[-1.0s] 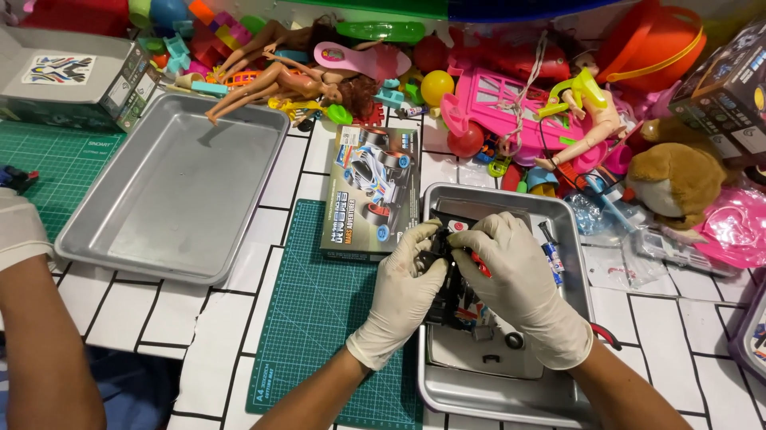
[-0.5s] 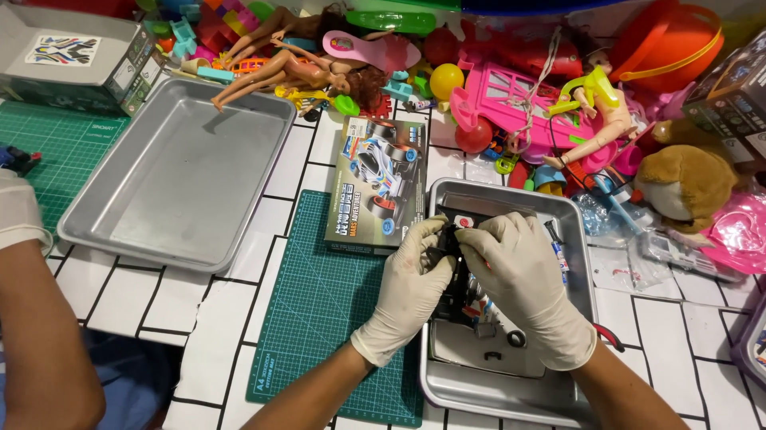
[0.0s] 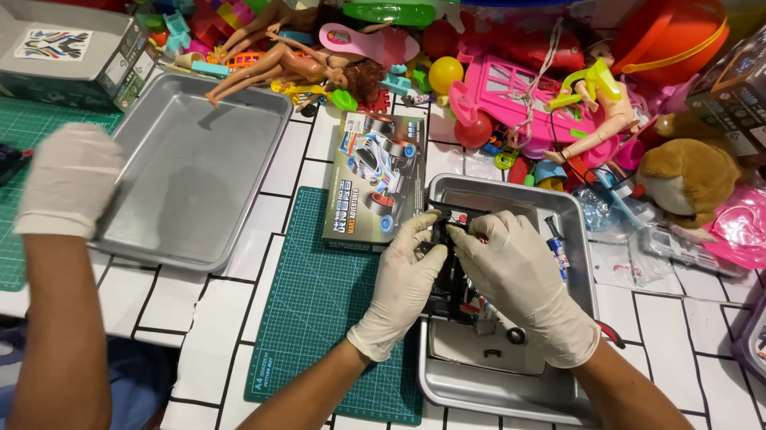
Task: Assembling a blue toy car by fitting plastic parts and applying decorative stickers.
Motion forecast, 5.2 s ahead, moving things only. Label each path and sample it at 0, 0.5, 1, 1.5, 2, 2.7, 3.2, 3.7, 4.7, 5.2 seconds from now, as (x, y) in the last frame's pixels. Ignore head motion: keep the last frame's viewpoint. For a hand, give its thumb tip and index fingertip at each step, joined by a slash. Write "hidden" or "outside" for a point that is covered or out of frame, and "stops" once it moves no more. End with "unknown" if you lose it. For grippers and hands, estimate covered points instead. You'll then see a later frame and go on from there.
black toy car chassis: (448, 265) (447, 264) (446, 264) (445, 262) (439, 250) (396, 212) (401, 216) (417, 238) (441, 258) (444, 254)
left hand: (442, 246)/(436, 215) (441, 247)/(435, 213) (439, 247)/(435, 212) (443, 248)/(434, 213) (439, 246)/(425, 205) (383, 219)/(357, 175) (394, 223)/(372, 178) (427, 237)/(411, 210) (442, 239)/(443, 244) (444, 245)/(446, 247)
right hand: (463, 244)/(457, 235) (461, 245)/(460, 231) (465, 245)/(460, 232) (468, 243)/(460, 234) (490, 234)/(482, 222) (490, 277)/(493, 266) (501, 319)/(501, 312) (478, 270)/(480, 257) (456, 251)/(455, 233) (461, 244)/(457, 241)

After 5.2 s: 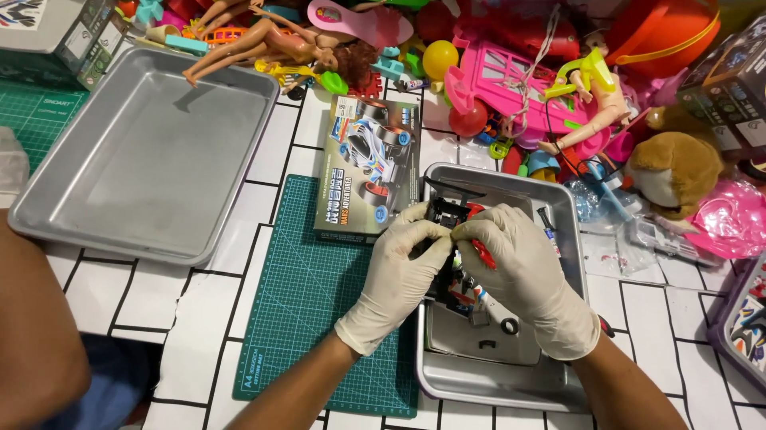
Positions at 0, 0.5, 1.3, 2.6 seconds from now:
left hand: (446, 240)/(449, 242) (444, 241)/(453, 238) (445, 248)/(455, 184) (441, 248)/(444, 189)
right hand: (461, 237)/(459, 234) (468, 232)/(465, 231) (472, 222)/(480, 230) (472, 225)/(469, 224)

